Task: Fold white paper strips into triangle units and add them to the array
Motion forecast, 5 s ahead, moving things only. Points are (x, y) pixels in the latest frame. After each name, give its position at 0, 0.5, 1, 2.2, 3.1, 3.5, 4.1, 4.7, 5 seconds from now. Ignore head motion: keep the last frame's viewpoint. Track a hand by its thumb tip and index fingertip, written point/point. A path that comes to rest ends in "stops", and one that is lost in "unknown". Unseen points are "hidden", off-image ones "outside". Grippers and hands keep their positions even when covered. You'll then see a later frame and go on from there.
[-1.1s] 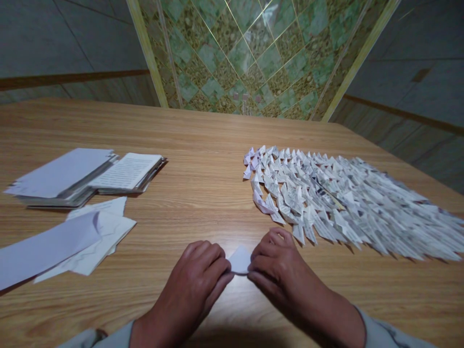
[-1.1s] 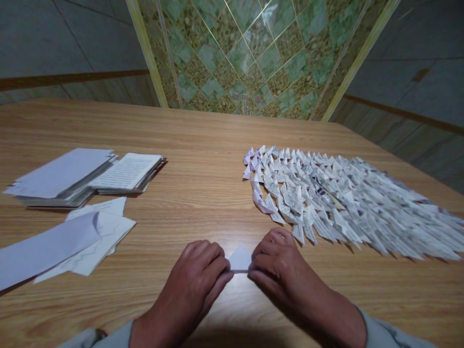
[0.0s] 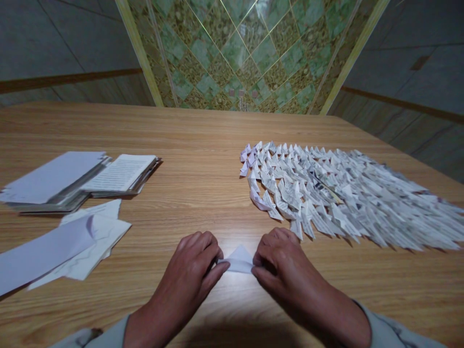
folded white paper: (240, 261) (239, 259) (238, 258) (243, 260) (241, 255) (245, 246) (249, 266) (254, 274) (255, 274)
left hand: (226, 260)/(219, 267) (229, 262)/(231, 267) (231, 260)/(234, 265) (230, 255)/(227, 263) (220, 244)/(217, 254) (246, 246)/(244, 253) (245, 253)/(241, 258) (251, 270)/(251, 279) (251, 270)/(250, 282)
right hand: (257, 265)/(258, 271) (246, 265)/(245, 267) (240, 268)/(247, 271) (256, 254)/(262, 263) (258, 253)/(261, 263) (256, 256)/(256, 266) (256, 256)/(247, 261) (262, 258)/(249, 264) (265, 258)/(249, 266)

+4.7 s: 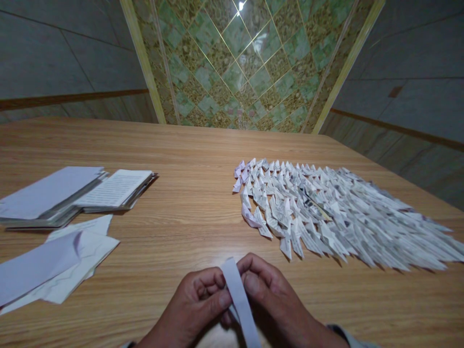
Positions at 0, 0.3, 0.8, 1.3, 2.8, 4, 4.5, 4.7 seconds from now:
folded white paper: (238, 296) (239, 296) (238, 296) (237, 279) (224, 293) (228, 297) stops
left hand: (235, 292)/(237, 302) (235, 292)/(236, 306) (234, 290)/(233, 300) (237, 300)/(235, 277) (228, 280)/(229, 281) (228, 281)/(230, 292) (228, 278)/(228, 294) (226, 274)/(224, 291)
right hand: (245, 278)/(234, 285) (247, 279)/(234, 287) (234, 289)/(237, 283) (242, 284)/(233, 269) (242, 296)/(229, 296) (236, 281)/(234, 293) (239, 275)/(237, 287) (240, 274)/(237, 286)

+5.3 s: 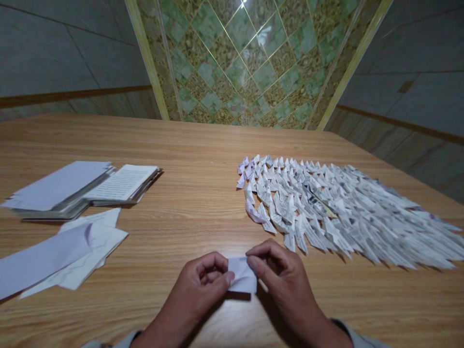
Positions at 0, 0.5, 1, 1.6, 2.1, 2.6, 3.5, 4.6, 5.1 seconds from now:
folded white paper: (241, 275) (242, 265) (242, 266) (246, 267) (242, 273) (237, 267) (234, 280) (233, 288) (239, 290)
left hand: (240, 273)/(227, 280) (235, 265)/(225, 267) (235, 267)/(231, 278) (243, 275)/(231, 276) (235, 273)/(232, 282) (229, 257)/(239, 281) (238, 269)/(243, 281) (238, 273)/(239, 290) (239, 277)/(244, 291)
right hand: (250, 258)/(247, 263) (239, 273)/(240, 241) (239, 272)/(239, 244) (240, 272)/(239, 247) (240, 268)/(243, 275) (247, 276)/(240, 277) (242, 273)/(241, 285) (238, 273)/(238, 282) (239, 271)/(240, 279)

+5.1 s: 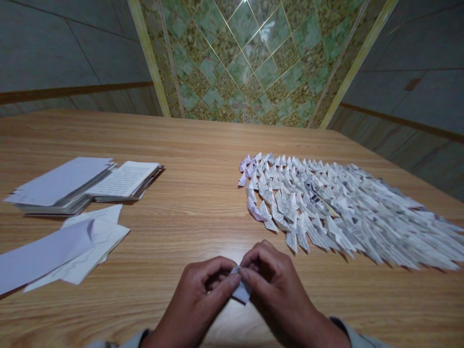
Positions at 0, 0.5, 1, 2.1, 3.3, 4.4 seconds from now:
folded white paper: (241, 287) (237, 274) (233, 266) (242, 270) (241, 280) (245, 278)
left hand: (240, 275)/(245, 288) (236, 260)/(237, 263) (236, 268)/(236, 281) (241, 277)/(241, 293) (234, 281)/(235, 279) (233, 274)/(232, 283)
right hand: (240, 269)/(241, 276) (241, 261)/(249, 276) (245, 260)/(253, 276) (246, 265)/(256, 278) (239, 288)/(241, 279) (252, 278)/(255, 279)

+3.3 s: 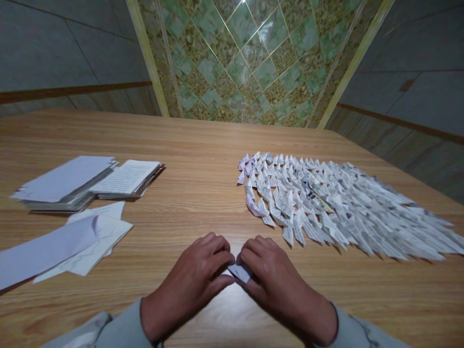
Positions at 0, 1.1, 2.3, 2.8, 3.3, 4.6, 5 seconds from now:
folded white paper: (240, 272) (243, 269) (242, 267) (240, 266) (239, 255) stops
left hand: (233, 272)/(234, 271) (232, 266)/(231, 274) (232, 259)/(229, 263) (237, 263)/(236, 253) (238, 258)/(240, 272) (228, 248)/(225, 264) (229, 249)/(226, 268)
right hand: (238, 279)/(240, 270) (251, 270)/(253, 271) (248, 262)/(249, 256) (247, 257)/(248, 259) (247, 251)/(247, 259) (247, 253)/(247, 250) (248, 250)/(250, 255)

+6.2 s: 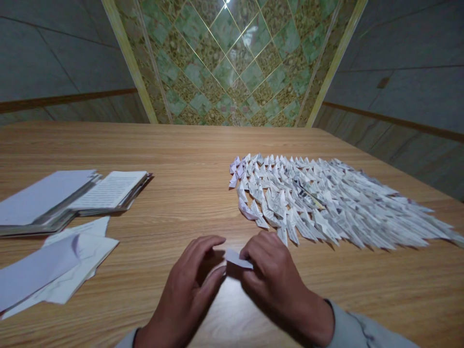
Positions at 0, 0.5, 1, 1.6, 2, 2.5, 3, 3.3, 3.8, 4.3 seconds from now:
folded white paper: (238, 260) (234, 265) (231, 261) (232, 259) (232, 259) (232, 259) (231, 253) (231, 259) (231, 270) (232, 267)
left hand: (223, 266)/(225, 251) (227, 274)/(226, 281) (227, 270)/(225, 279) (225, 262)/(221, 269) (223, 261)/(220, 270) (230, 265)/(230, 265) (229, 260)/(231, 257) (228, 263)/(229, 270) (228, 265)/(231, 272) (223, 259)/(224, 269)
right hand: (243, 261)/(243, 269) (239, 273)/(242, 277) (236, 266)/(240, 271) (238, 259)/(240, 260) (235, 255)/(236, 255) (232, 255)/(236, 259) (233, 256)/(236, 260) (230, 262)/(233, 266) (236, 262)/(237, 274) (243, 259)/(245, 272)

